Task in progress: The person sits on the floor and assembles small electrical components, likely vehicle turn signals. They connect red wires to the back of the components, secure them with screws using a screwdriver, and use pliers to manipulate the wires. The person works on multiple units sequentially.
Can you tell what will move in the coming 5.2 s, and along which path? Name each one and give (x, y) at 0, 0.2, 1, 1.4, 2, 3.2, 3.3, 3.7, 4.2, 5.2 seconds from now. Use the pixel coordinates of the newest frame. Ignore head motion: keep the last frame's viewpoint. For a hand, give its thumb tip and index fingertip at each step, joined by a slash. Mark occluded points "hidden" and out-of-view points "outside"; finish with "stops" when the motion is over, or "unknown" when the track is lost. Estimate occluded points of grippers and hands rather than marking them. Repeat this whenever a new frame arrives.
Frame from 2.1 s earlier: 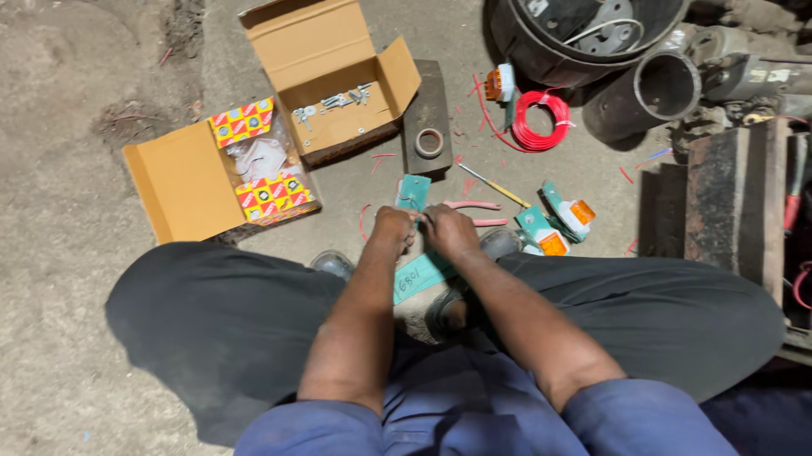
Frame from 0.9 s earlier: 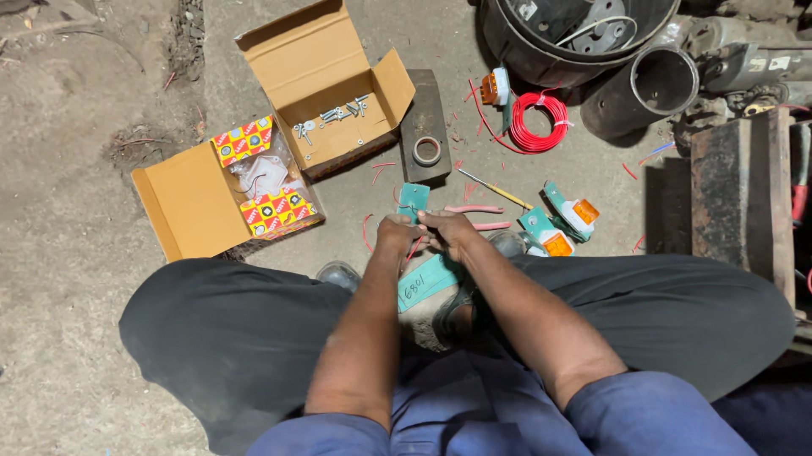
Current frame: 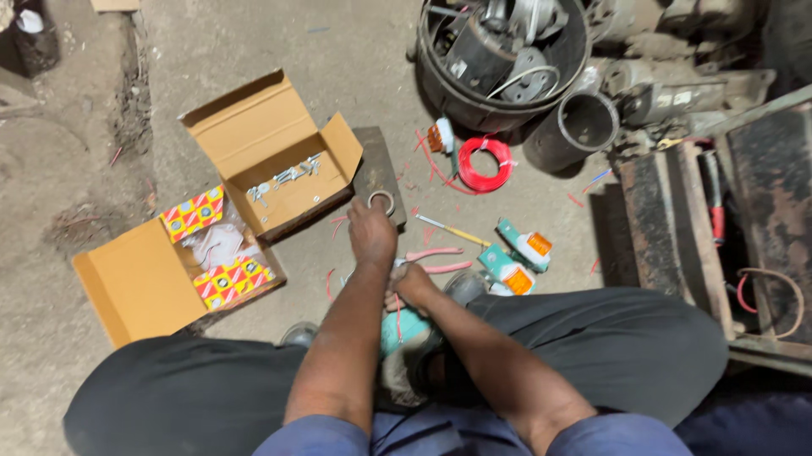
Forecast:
amber turn signal on teal bracket with red wire: (384, 244) (380, 248) (365, 262) (363, 246) (366, 243) (369, 243) (368, 245) (369, 241) (370, 241) (370, 229)
black electrical tape roll: (381, 203) (378, 200) (370, 221) (349, 283) (358, 283) (363, 283) (362, 286) (365, 276) (372, 279) (380, 247)
left hand: (385, 219)/(380, 203) (387, 213)/(380, 200) (386, 230)/(375, 224) (369, 268)/(347, 278) (375, 285)/(354, 278) (379, 282)/(363, 274) (377, 283)/(359, 277) (381, 278)/(359, 273) (382, 283)/(368, 276) (382, 234)/(383, 244)
right hand: (382, 278)/(377, 284) (378, 269)/(384, 272) (368, 253)/(370, 266) (379, 259)/(373, 261) (377, 267)/(374, 267) (381, 256)/(388, 261) (384, 261)/(387, 263) (384, 259)/(376, 249) (384, 265)/(382, 263) (377, 256)/(377, 264)

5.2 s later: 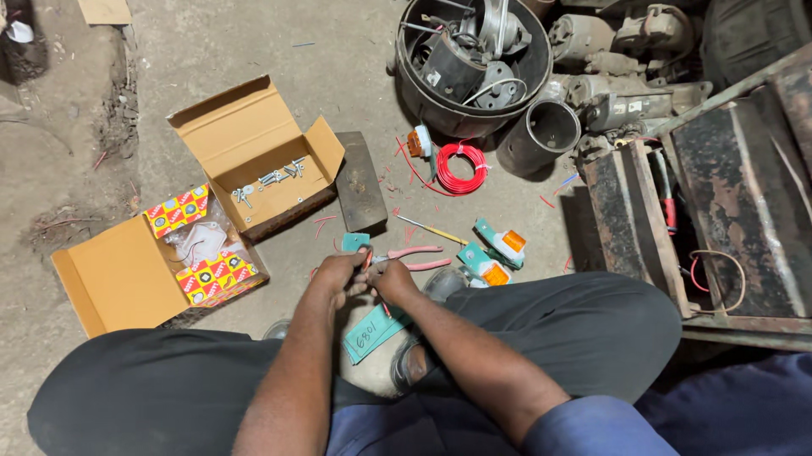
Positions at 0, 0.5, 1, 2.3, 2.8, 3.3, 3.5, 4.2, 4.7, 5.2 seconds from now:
black electrical tape roll: (364, 258) (367, 269) (356, 282) (371, 263) (370, 279) (376, 256) (373, 254) (378, 265) (371, 260) (374, 259)
left hand: (368, 250)/(369, 260) (373, 253)/(371, 274) (365, 254)/(354, 274) (369, 274)/(372, 277) (370, 262)/(376, 272) (374, 246)/(379, 251) (377, 244)/(374, 260) (375, 257)/(376, 270) (367, 241)/(374, 253) (375, 244)/(374, 260)
right hand: (363, 271)/(363, 279) (362, 273)/(361, 278) (368, 268)/(373, 275) (369, 266)/(369, 276) (377, 262)/(387, 266) (374, 267)/(374, 273) (360, 269)/(362, 279) (377, 254)/(381, 265) (383, 264)/(388, 262) (364, 260)/(368, 257)

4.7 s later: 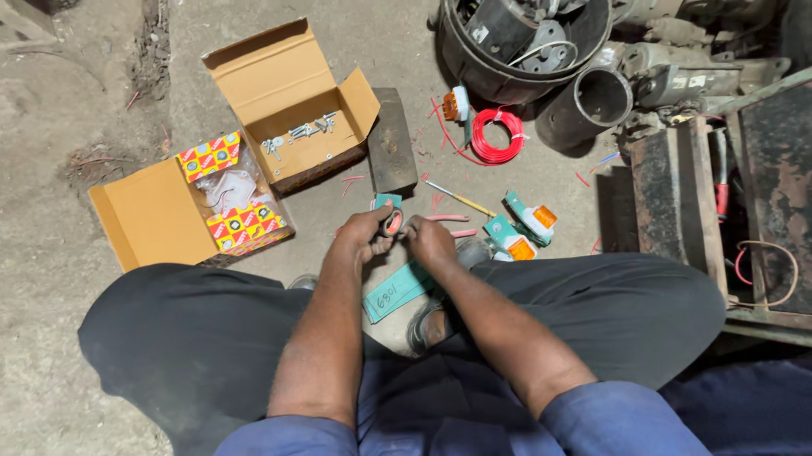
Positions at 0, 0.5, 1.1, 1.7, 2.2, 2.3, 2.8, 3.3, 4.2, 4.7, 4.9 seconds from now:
amber turn signal on teal bracket with red wire: (387, 204) (386, 209) (389, 207) (380, 209) (381, 213) (382, 215) (381, 215) (381, 225) (375, 225) (381, 222) (383, 222)
left hand: (390, 204)/(396, 216) (398, 208)/(395, 223) (404, 201)/(400, 218) (393, 205)/(395, 226) (404, 240)/(400, 243) (406, 238)/(398, 244) (400, 244)/(388, 244) (396, 256)/(380, 255) (379, 256)/(352, 261) (395, 255)/(395, 247) (401, 252)/(397, 255)
right hand: (404, 228)/(409, 227) (387, 222)/(391, 220) (397, 223)/(405, 223) (390, 227)/(390, 230) (396, 228)/(395, 233) (399, 230)/(399, 233) (392, 233)/(393, 231) (389, 232)/(397, 232) (373, 232)/(370, 236) (386, 235)/(385, 239) (386, 235)/(393, 244)

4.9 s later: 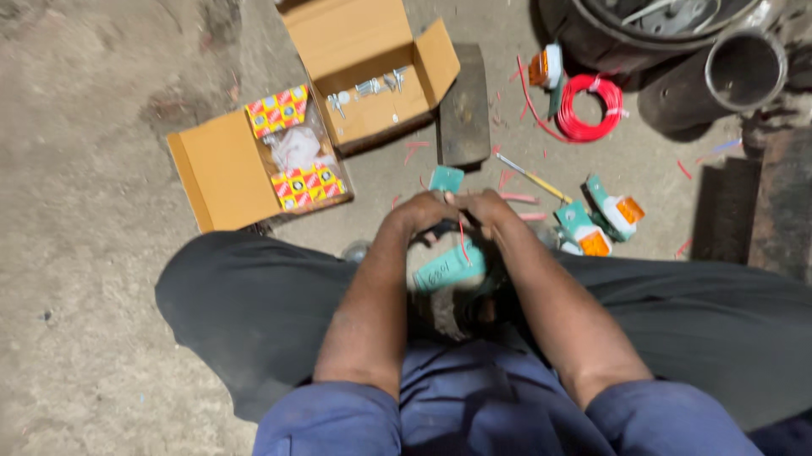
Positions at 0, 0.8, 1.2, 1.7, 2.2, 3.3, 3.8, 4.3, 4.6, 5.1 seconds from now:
amber turn signal on teal bracket with red wire: (445, 181) (453, 177) (441, 182) (441, 196) (443, 203) (455, 236) (454, 235) (453, 232) (452, 229) (447, 210)
left hand: (460, 215)/(456, 217) (461, 208)/(451, 203) (464, 212)/(446, 221) (395, 194)/(371, 178) (409, 171)/(406, 168) (353, 136)/(358, 141) (369, 145)/(358, 142) (371, 139)/(364, 138) (373, 136)/(370, 136) (483, 150)/(488, 143)
right hand: (446, 195)/(452, 205) (448, 178)/(443, 195) (448, 200)/(443, 201) (449, 196)/(449, 203) (453, 211)/(462, 209) (475, 255)/(486, 246) (472, 249)/(483, 241) (472, 246)/(481, 237) (481, 237)/(486, 230) (531, 165)/(512, 162)

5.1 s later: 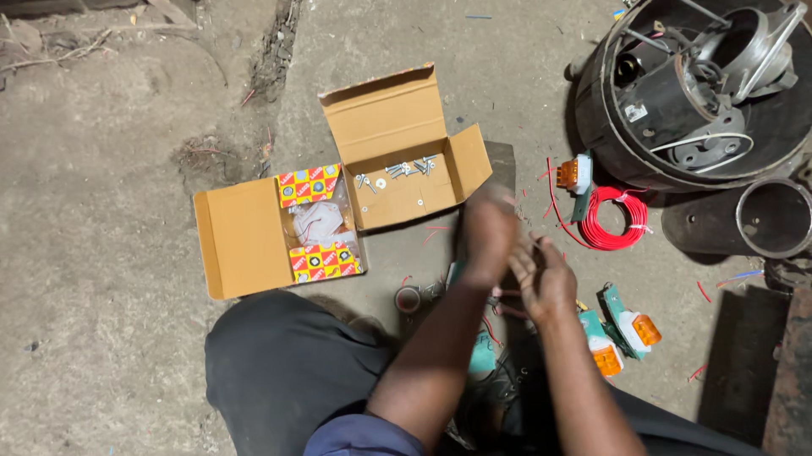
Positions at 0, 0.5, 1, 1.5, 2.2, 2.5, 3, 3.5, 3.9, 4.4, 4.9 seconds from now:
amber turn signal on teal bracket with red wire: (453, 277) (453, 277) (453, 277) (453, 277) (453, 277) (453, 277) (453, 277) (453, 277) (453, 277) (453, 277) (480, 261)
silver metal washer: hidden (509, 245) (508, 257) (506, 256) (500, 257) (498, 230) hidden hidden hidden hidden hidden
left hand: (501, 216)/(507, 209) (367, 161)/(368, 166) (363, 171)/(368, 179) (381, 182)/(375, 179) (403, 181)/(406, 180) (432, 170)/(427, 167) (473, 207)/(469, 190) (506, 225)/(505, 217) (497, 215)/(496, 205) (444, 181)/(437, 172) (461, 226)/(452, 229)
right hand: (547, 238)/(528, 231) (529, 243)/(510, 230) (518, 260)/(512, 242) (516, 256)/(515, 249) (513, 261)/(509, 258) (506, 234)/(502, 231) (477, 198)/(464, 190) (477, 173)/(468, 169) (483, 165)/(478, 166) (512, 225)/(505, 232) (465, 257)/(473, 236)

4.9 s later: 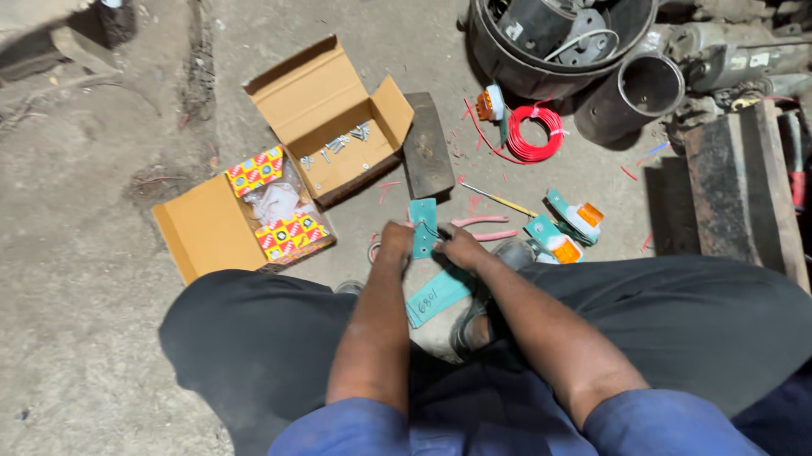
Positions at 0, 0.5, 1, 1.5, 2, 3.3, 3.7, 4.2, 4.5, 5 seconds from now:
amber turn signal on teal bracket with red wire: (422, 228) (429, 229) (449, 210) (465, 183) (498, 179) (428, 71) (449, 78) (476, 108) (481, 109) (505, 116)
small silver bolt: hidden hidden hidden hidden hidden (406, 86) (436, 103) (454, 121) stops
left hand: (416, 218)/(410, 224) (422, 219)/(421, 219) (405, 168)/(408, 178) (438, 178)/(434, 165) (433, 169)/(413, 161) (389, 87)/(397, 88) (432, 110)/(425, 105) (449, 129)/(444, 117) (447, 124)/(446, 114) (443, 119)/(447, 118)
right hand: (426, 243)/(428, 223) (436, 236)/(440, 228) (439, 188)/(445, 192) (437, 173)/(443, 172) (426, 178)/(421, 171) (529, 159)/(511, 152) (568, 99)/(552, 92) (464, 134)/(465, 127) (465, 134)/(466, 125) (455, 136)/(459, 123)

